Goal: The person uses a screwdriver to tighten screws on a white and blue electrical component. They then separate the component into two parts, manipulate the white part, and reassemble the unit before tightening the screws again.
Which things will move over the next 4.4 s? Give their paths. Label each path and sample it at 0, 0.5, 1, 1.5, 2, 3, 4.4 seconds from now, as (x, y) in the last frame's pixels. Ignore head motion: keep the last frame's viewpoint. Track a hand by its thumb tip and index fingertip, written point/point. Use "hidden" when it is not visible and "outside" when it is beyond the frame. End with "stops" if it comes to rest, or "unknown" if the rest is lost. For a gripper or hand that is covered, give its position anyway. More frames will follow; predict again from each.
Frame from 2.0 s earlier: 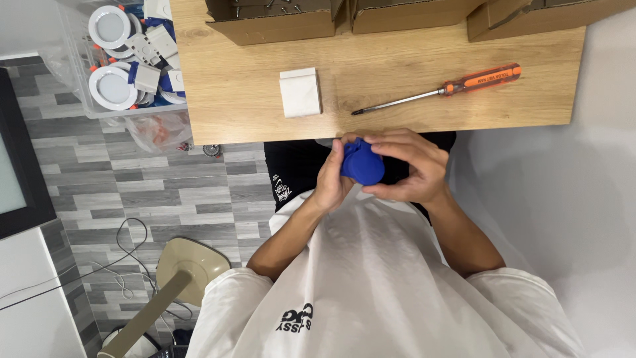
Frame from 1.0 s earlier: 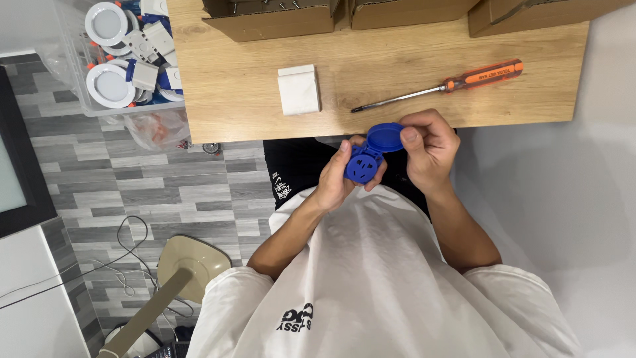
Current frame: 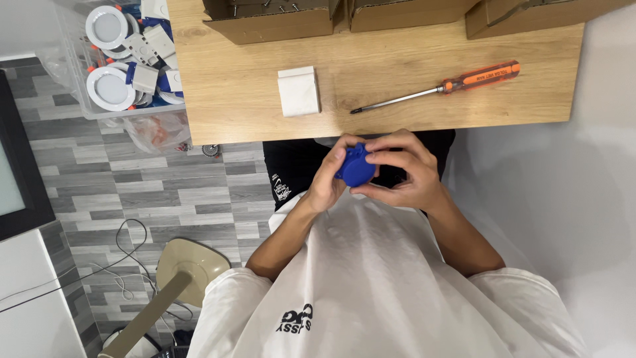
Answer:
blue socket with flip lid: (356, 166) (355, 164) (362, 156) (361, 154) (365, 153) (365, 155) hidden
left hand: (341, 151)/(371, 148) (374, 179)/(365, 146) (364, 172)/(351, 131) (359, 173)/(352, 134) (363, 173)/(354, 128) (360, 175)/(351, 136) unknown
right hand: (353, 185)/(368, 156) (378, 160)/(379, 137) (379, 156)/(380, 144) (377, 168)/(379, 141) (380, 162)/(382, 137) (374, 169)/(378, 140) (365, 159)/(360, 149)

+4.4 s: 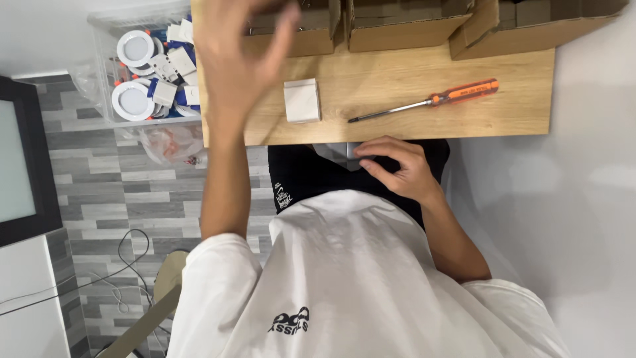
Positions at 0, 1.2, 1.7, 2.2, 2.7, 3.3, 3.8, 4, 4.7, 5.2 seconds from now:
white hollow plastic housing: (302, 100) (350, 153) (355, 159) (355, 158) (357, 160) stops
right hand: (362, 162)/(357, 153) (374, 157)/(370, 124) (381, 162)/(375, 135) (380, 164)/(374, 136) (382, 164)/(373, 135) (378, 159)/(368, 137) (372, 156)/(367, 135) (372, 157)/(368, 136) (373, 161)/(370, 146) (371, 160)/(368, 147)

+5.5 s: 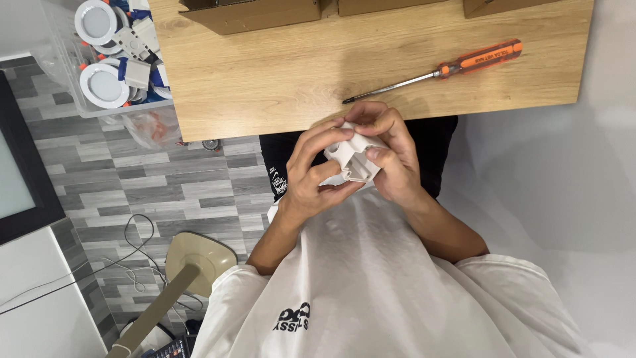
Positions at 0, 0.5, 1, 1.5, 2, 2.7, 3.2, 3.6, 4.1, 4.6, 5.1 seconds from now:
left hand: (372, 169)/(342, 168) (372, 169)/(340, 167) (370, 170)/(340, 169) (370, 172)/(339, 173) (371, 174)/(339, 175) (369, 175)/(338, 174) (372, 175)/(340, 177) (372, 173)/(340, 174) (372, 174)/(341, 174) (371, 178)/(339, 169) (363, 188)/(332, 154)
right hand: (368, 151)/(363, 135) (367, 150)/(361, 134) (368, 149)/(359, 136) (370, 151)/(362, 139) (370, 154)/(362, 141) (369, 156)/(361, 141) (367, 155)/(362, 143) (365, 152)/(362, 141) (364, 152)/(362, 143) (369, 155)/(360, 138) (385, 159)/(370, 134)

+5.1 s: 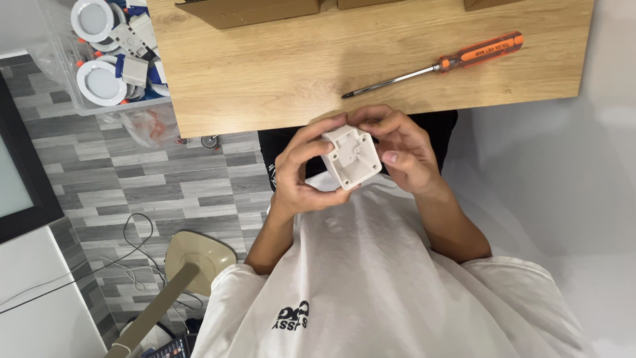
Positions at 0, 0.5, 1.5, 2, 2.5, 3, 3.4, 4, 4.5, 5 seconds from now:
white hollow plastic housing: (351, 157) (347, 157) (364, 156) (364, 157) (361, 156) (359, 157) (353, 157) (346, 158) (359, 150) (360, 139)
left hand: (362, 183)/(331, 148) (367, 182)/(319, 156) (377, 170)/(364, 155) (372, 168)/(363, 160) (369, 164)/(362, 156) (370, 170)/(352, 150) (366, 169)/(339, 139) (361, 172)/(331, 140) (367, 173)/(342, 128) (363, 177)/(339, 110)
right hand: (385, 154)/(369, 129) (381, 161)/(360, 132) (384, 150)/(364, 133) (383, 151)/(364, 135) (379, 151)/(363, 134) (381, 153)/(358, 129) (397, 144)/(370, 121) (384, 141)/(385, 137) (393, 138)/(357, 109) (368, 159)/(375, 105)

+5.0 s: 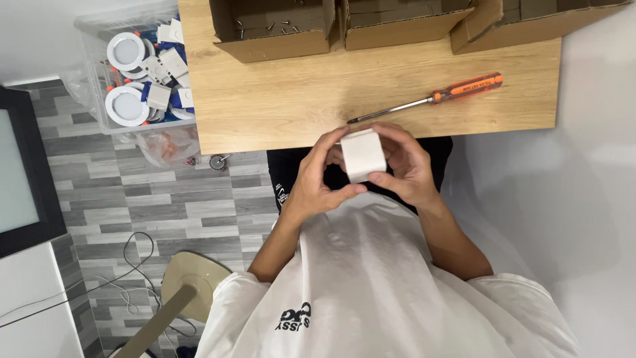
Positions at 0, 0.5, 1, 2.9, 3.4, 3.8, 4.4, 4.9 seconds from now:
assembled white and blue socket unit: (183, 98) (183, 98) (183, 98) (183, 98) (183, 98) (183, 98) (177, 88) (169, 95)
left hand: (366, 188)/(345, 129) (363, 190)/(343, 136) (345, 172)/(342, 131) (353, 206)/(351, 183) (325, 179)/(320, 163) (274, 164)/(268, 155) (202, 94)/(178, 80) (178, 91)/(166, 92)

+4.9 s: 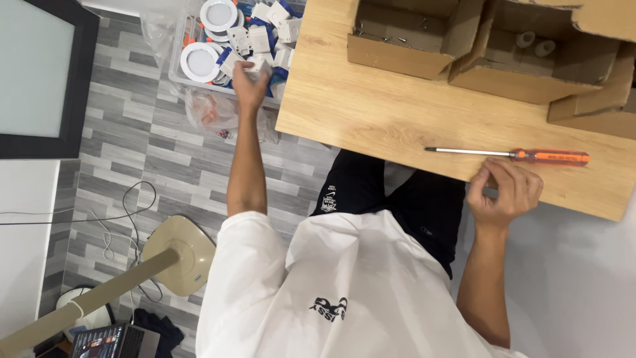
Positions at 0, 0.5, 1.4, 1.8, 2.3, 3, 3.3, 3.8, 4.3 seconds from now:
assembled white and blue socket unit: (255, 68) (261, 100) (432, 155) stops
orange-handled screwdriver: (511, 154) (511, 154) (518, 127) stops
left hand: (265, 67)/(253, 64) (267, 111)/(238, 75) (431, 178)/(427, 139) (431, 162)/(446, 145) (434, 161)/(435, 145) (428, 163)/(424, 150) (427, 163)/(423, 152) (425, 163)/(417, 151) (428, 160)/(447, 143)
right hand: (492, 165)/(487, 163) (489, 168)/(486, 167) (492, 127)/(501, 123) (426, 173)/(445, 134) stops

